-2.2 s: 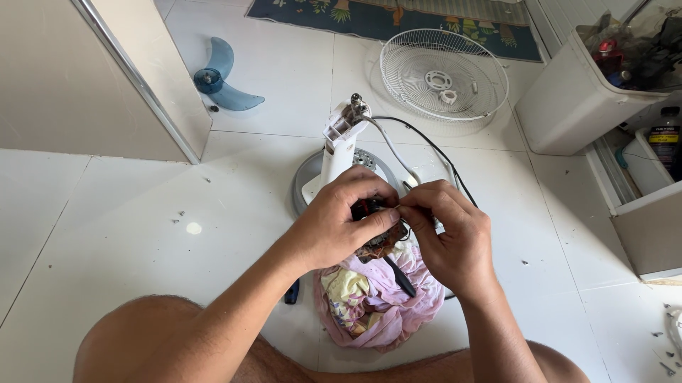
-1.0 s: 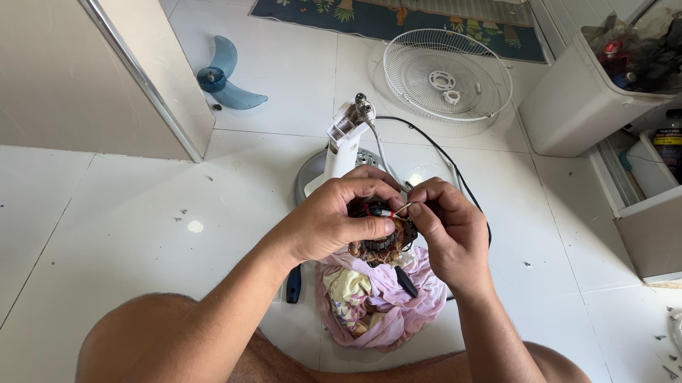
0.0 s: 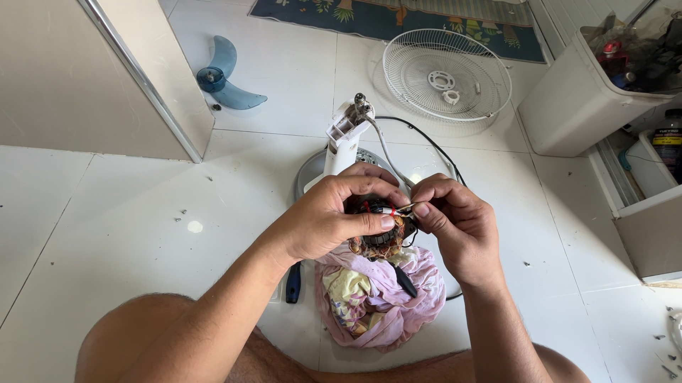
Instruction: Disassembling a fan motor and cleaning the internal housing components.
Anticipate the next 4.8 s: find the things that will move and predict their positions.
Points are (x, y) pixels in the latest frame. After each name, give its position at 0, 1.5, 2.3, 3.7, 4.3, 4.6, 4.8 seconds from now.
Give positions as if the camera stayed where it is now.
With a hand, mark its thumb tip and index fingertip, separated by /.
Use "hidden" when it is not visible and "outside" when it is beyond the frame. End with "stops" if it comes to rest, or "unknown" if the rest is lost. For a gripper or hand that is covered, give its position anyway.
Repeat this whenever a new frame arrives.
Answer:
copper-wound motor stator: (377, 229) (373, 228) (277, 169) (240, 111) (223, 133) (203, 148) (198, 160)
white fan stand column: (342, 152) (342, 152) (342, 152) (342, 152) (329, 147) (300, 125) (291, 123)
round grey fan base: (330, 178) (330, 178) (330, 178) (330, 178) (281, 127) (262, 134) (276, 142)
perforated metal motor end cap: (366, 161) (366, 161) (366, 161) (412, 162) (424, 171) stops
left hand: (393, 223)/(404, 209) (389, 229)/(398, 210) (290, 171)/(294, 150) (260, 158)/(244, 132) (254, 154)/(232, 128) (245, 160)/(222, 135) (241, 168)/(222, 146)
right hand: (418, 207)/(417, 204) (409, 209)/(411, 205) (391, 226)/(395, 226) (398, 168)/(421, 155) (314, 185)/(334, 151) (300, 167)/(327, 133) (303, 169)/(328, 127)

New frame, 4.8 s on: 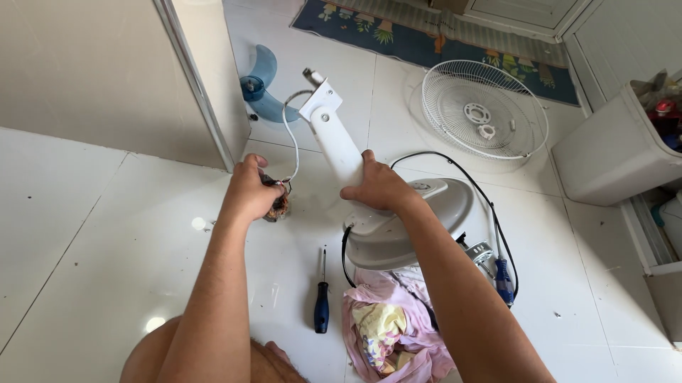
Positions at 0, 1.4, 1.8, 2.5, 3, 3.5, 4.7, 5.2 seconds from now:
copper-wound motor stator: (275, 201) (290, 228) (299, 227) stops
white fan stand column: (342, 152) (364, 197) (363, 196) (345, 181) (344, 177) (332, 171) (336, 171) (340, 167)
round grey fan base: (410, 223) (429, 220) (430, 219) (421, 224) (417, 224) (407, 220) (398, 213) (406, 208)
pink and yellow cloth: (394, 330) (394, 330) (394, 330) (394, 330) (394, 330) (394, 330) (410, 215) (400, 223)
black knife: (430, 305) (430, 305) (430, 305) (394, 283) (446, 316) (536, 309) stops
left hand: (280, 188)/(263, 164) (290, 214)/(274, 207) (301, 202)/(274, 190) (394, 202)/(369, 199) (383, 201)/(364, 199) (371, 190)/(354, 193) (387, 188)/(381, 165) (384, 188)/(380, 170)
right hand: (344, 196)/(370, 154) (476, 168)/(474, 168) (407, 258)/(420, 233) (380, 339)/(374, 291) (439, 328)/(431, 299) (521, 321)/(532, 333) (419, 191)/(432, 178) (396, 199)/(399, 181)

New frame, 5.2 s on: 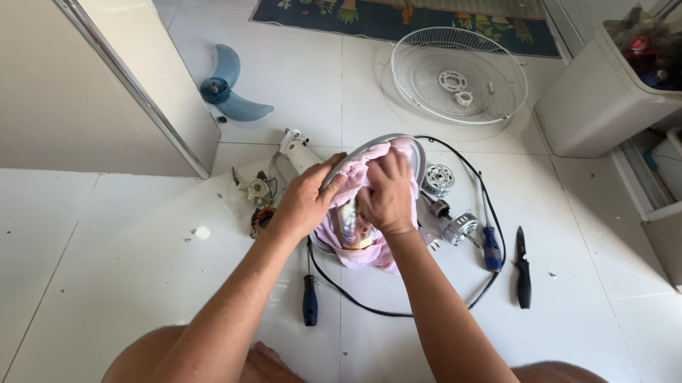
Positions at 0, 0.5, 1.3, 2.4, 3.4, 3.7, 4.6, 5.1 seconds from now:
white fan stand column: (303, 159) (297, 160) (288, 162) (291, 160) (303, 162) stops
round grey fan base: (362, 191) (355, 192) (352, 198) (361, 194) (373, 201) stops
pink and yellow cloth: (368, 207) (382, 201) (393, 207) (365, 286) (387, 310) stops
left hand: (345, 175)/(342, 156) (345, 176)/(343, 156) (342, 165)/(337, 159) (337, 165)/(334, 159) (363, 156)/(352, 168) (361, 156)/(348, 171) stops
right hand: (363, 183)/(364, 164) (421, 166)/(417, 149) (399, 193)/(405, 167) (352, 249)/(338, 248) (379, 254)/(383, 241) (341, 225)/(363, 216) (349, 211)/(363, 210) (344, 220)/(365, 218)

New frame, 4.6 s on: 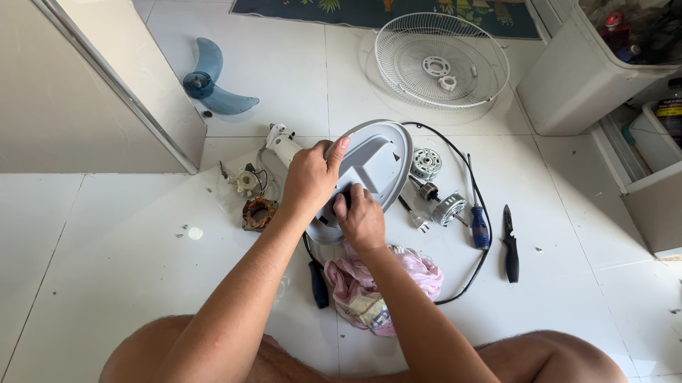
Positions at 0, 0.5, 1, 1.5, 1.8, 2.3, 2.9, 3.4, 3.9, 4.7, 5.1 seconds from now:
right hand: (338, 196)/(353, 194) (334, 205)/(355, 203) (348, 219)/(345, 203) (345, 191)/(345, 203) (333, 212)/(352, 192) (367, 215)/(358, 208) (349, 195)/(340, 218) (340, 197)/(334, 215) (347, 214)/(352, 189) (339, 211)/(350, 188) (342, 213)/(353, 190)

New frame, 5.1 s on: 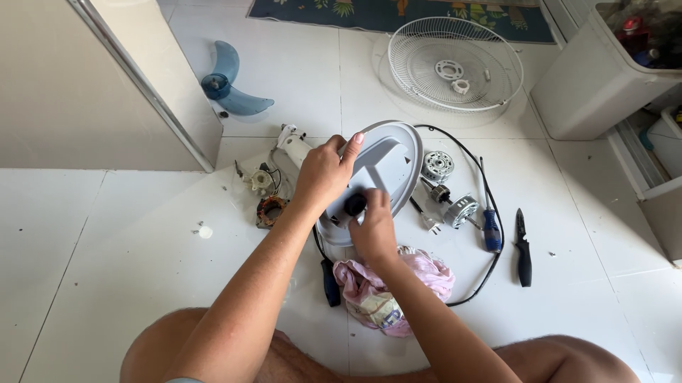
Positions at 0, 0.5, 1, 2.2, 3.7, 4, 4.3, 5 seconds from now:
white fan stand column: (297, 150) (299, 150) (301, 149) (338, 176) (354, 182) (362, 161) (351, 151) (327, 148)
round grey fan base: (371, 181) (372, 181) (371, 182) (511, 200) (584, 225) (592, 230) stops
pink and yellow cloth: (391, 290) (391, 290) (391, 290) (391, 290) (391, 290) (391, 290) (391, 290) (476, 280)
black plastic locking nut: (355, 204) (354, 207) (389, 200) hidden (562, 225) (551, 221) (576, 232) (576, 232)
left hand: (359, 135)/(347, 157) (362, 136)/(348, 158) (361, 139)/(350, 160) (340, 182)/(345, 194) (367, 180)/(366, 190) (345, 153)/(361, 163) (335, 146)/(352, 153) (327, 145)/(343, 150)
right hand: (355, 213)/(366, 191) (353, 210)/(372, 201) (385, 207)/(383, 198) (552, 158)/(534, 161) (529, 221)/(556, 212) (530, 233)/(540, 220) (480, 226)/(476, 221) (510, 257)/(492, 229)

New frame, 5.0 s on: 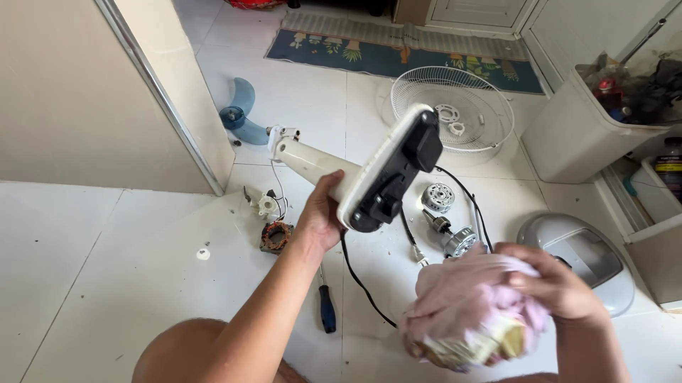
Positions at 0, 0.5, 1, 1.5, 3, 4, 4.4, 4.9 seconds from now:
white fan stand column: (339, 176) (342, 174) (317, 181) (314, 190) (327, 184) (344, 187) (348, 180) (350, 183)
pink and yellow cloth: (474, 309) (391, 248) (356, 247) (367, 266) (386, 219) (430, 217) (451, 206) (450, 225)
left hand: (339, 172)/(353, 178) (350, 168)/(389, 174) (327, 172)/(368, 179) (350, 194)/(343, 181) (337, 174)/(355, 169) (349, 180)/(372, 185) (346, 175)/(382, 183) (361, 180)/(389, 193)
right hand: (506, 288)/(489, 260) (386, 214)/(409, 175) (356, 215)/(357, 191) (361, 252)/(342, 233) (370, 202)/(369, 190) (424, 165)/(452, 139) (468, 146)/(475, 130) (451, 159)/(455, 143)

